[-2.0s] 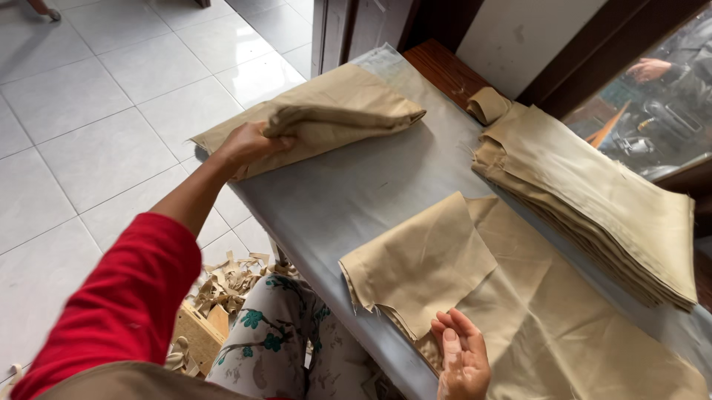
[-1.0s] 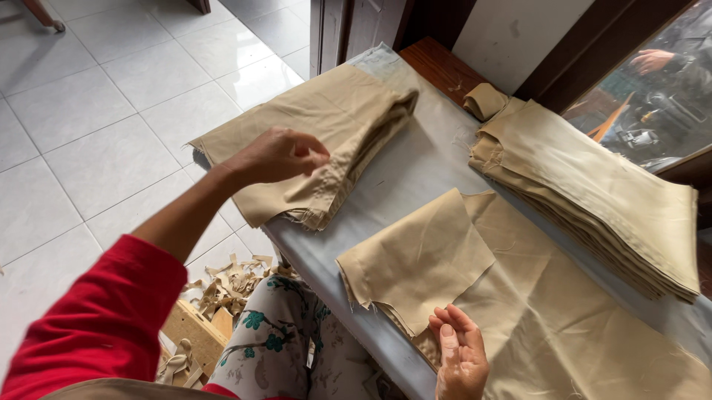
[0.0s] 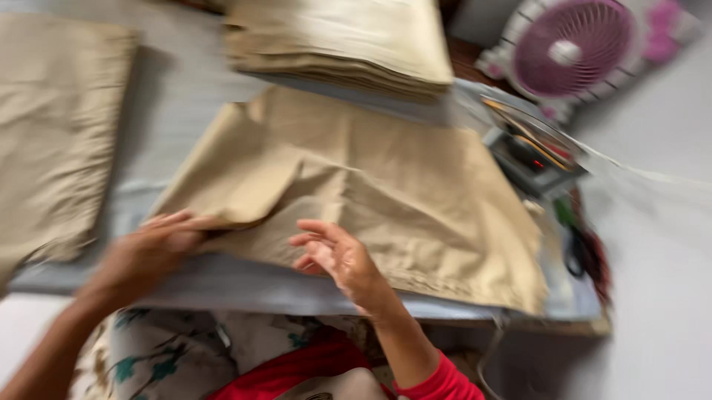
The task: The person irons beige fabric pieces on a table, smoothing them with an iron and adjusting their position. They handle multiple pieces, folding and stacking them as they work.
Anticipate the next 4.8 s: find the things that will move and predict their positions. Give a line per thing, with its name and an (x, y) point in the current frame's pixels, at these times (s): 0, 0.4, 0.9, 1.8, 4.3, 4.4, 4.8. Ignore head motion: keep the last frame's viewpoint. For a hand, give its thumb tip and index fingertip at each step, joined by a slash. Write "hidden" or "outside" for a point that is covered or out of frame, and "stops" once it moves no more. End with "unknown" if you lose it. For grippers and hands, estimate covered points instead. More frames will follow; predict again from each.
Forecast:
beige shirt panel with armhole: (350, 194) (291, 192) (294, 199) stops
left hand: (190, 244)/(206, 235) (190, 63)/(194, 73) (106, 229)/(102, 228) (97, 219)/(104, 210) (279, 220)/(291, 209) (351, 246)/(359, 228) (365, 269)/(366, 234)
right hand: (311, 252)/(304, 227) (520, 204)/(513, 196) (515, 176)/(519, 155) (513, 344)/(537, 309) (434, 255)/(428, 224) (371, 270)/(372, 233) (468, 244)/(474, 218)

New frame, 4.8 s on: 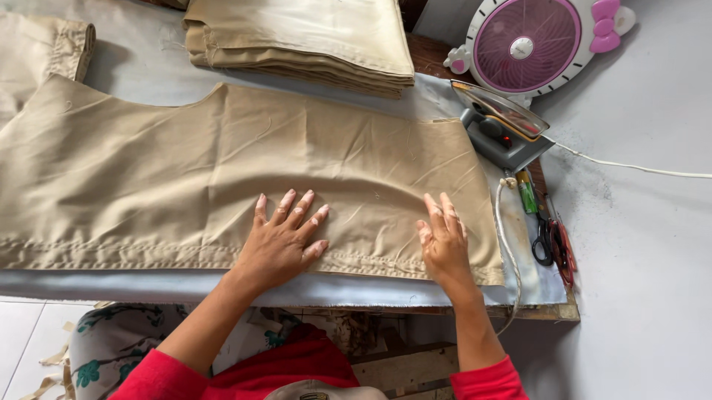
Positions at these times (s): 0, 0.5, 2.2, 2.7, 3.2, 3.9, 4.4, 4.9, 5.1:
folded bundle of beige fabric pieces: (31, 56) (31, 56) (31, 56) (31, 56) (31, 56) (31, 56) (31, 56) outside outside
beige shirt panel with armhole: (250, 180) (255, 181) (261, 169) stops
grey electric clothes iron: (501, 124) (501, 124) (510, 146) (343, 265) (159, 266) (101, 257) (197, 260) (212, 246) (222, 239)
left hand: (327, 254)/(328, 220) (380, 239)/(381, 213) (225, 233)/(199, 197) (51, 231)/(36, 197) outside outside outside outside outside
right hand: (429, 226)/(434, 200) (470, 159)/(471, 158) (503, 156)/(507, 143) (331, 266)/(349, 249) (103, 272)/(154, 236) (13, 256)/(87, 220) (161, 250)/(203, 231) (199, 237)/(234, 215) (215, 233)/(247, 206)

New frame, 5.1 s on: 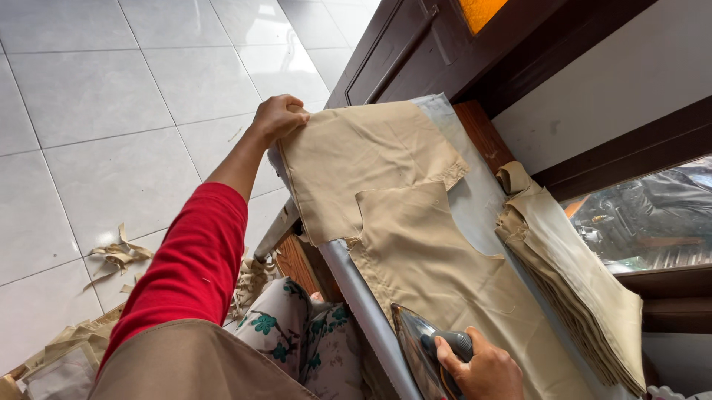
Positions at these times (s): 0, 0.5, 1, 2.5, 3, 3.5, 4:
folded bundle of beige fabric pieces: (362, 156) (367, 154) (360, 147) (345, 149) stops
grey electric clothes iron: (434, 358) (433, 348) (436, 356) outside (469, 365) outside outside
left hand: (309, 125)/(305, 116) (337, 128)/(330, 115) (321, 95)/(310, 85) (369, 230)/(354, 227) (367, 225)/(351, 226) (366, 227)/(350, 226) (355, 225)/(341, 228)
right hand: (438, 352)/(468, 356) (440, 349)/(466, 348) (436, 347)/(465, 346) outside (451, 332)/(469, 337) outside outside

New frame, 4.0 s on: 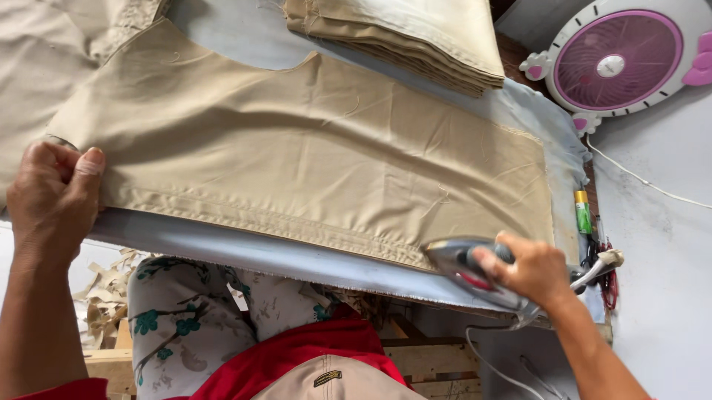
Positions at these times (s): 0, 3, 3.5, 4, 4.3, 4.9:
grey electric clothes iron: (489, 270) (488, 277) (436, 256) (362, 237) (356, 235) (338, 222)
right hand: (480, 261)/(501, 264) (470, 276)/(500, 267) (419, 245)/(453, 247) (330, 227)/(365, 213) (332, 222)/(365, 221) (298, 202)/(337, 220)

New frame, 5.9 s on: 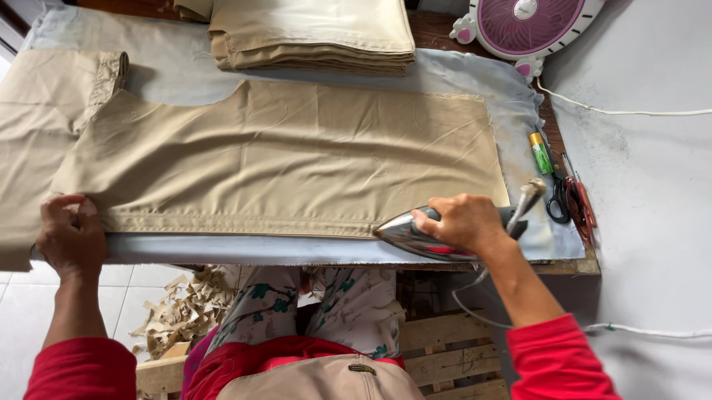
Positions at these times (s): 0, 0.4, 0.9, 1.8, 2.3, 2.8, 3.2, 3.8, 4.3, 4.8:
grey electric clothes iron: (443, 231) (453, 237) (385, 230) (261, 225) (196, 225) (159, 227) (137, 220) (240, 228) (325, 212) (457, 209)
left hand: (83, 204)/(76, 201) (82, 208)/(76, 206) (86, 210)/(79, 208) (81, 205)/(75, 201) (50, 224)/(43, 214) outside outside (136, 257)/(128, 234) (231, 240)/(224, 218) (249, 230)/(243, 208)
right hand: (419, 222)/(444, 226) (435, 225)/(459, 232) (359, 218)/(389, 222) (220, 213)/(265, 209) (139, 210)/(199, 207) (87, 215)/(158, 211) (60, 206)/(135, 202) (191, 223)/(243, 217) (293, 199)/(325, 197) (435, 182)/(458, 195)

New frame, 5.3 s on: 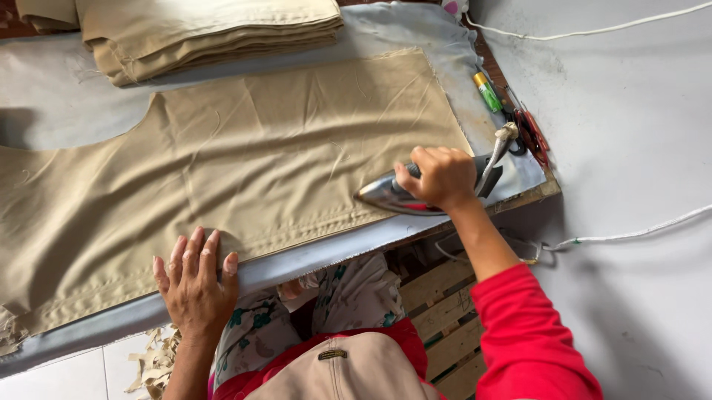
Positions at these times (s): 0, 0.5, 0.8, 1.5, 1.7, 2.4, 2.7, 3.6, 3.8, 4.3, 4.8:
grey electric clothes iron: (425, 189) (373, 218) (369, 199) (315, 211) (315, 209) (319, 216) (297, 246) (256, 249) (256, 250) (277, 244) (351, 213)
left hand: (232, 260)/(216, 239) (230, 262)/(216, 243) (231, 255)/(218, 239) (164, 254)/(156, 246) (161, 254)/(155, 245) (149, 258)/(144, 247) (88, 266)/(71, 251) stops
right hand: (401, 171)/(425, 178) (345, 212)/(372, 211) (339, 187)/(365, 185) (281, 200)/(309, 196) (281, 200)/(311, 196) (283, 208)/(312, 201) (259, 243)/(288, 230) (210, 253)/(243, 237) (210, 254)/(243, 238) (235, 249)/(266, 231) (319, 214)/(346, 204)

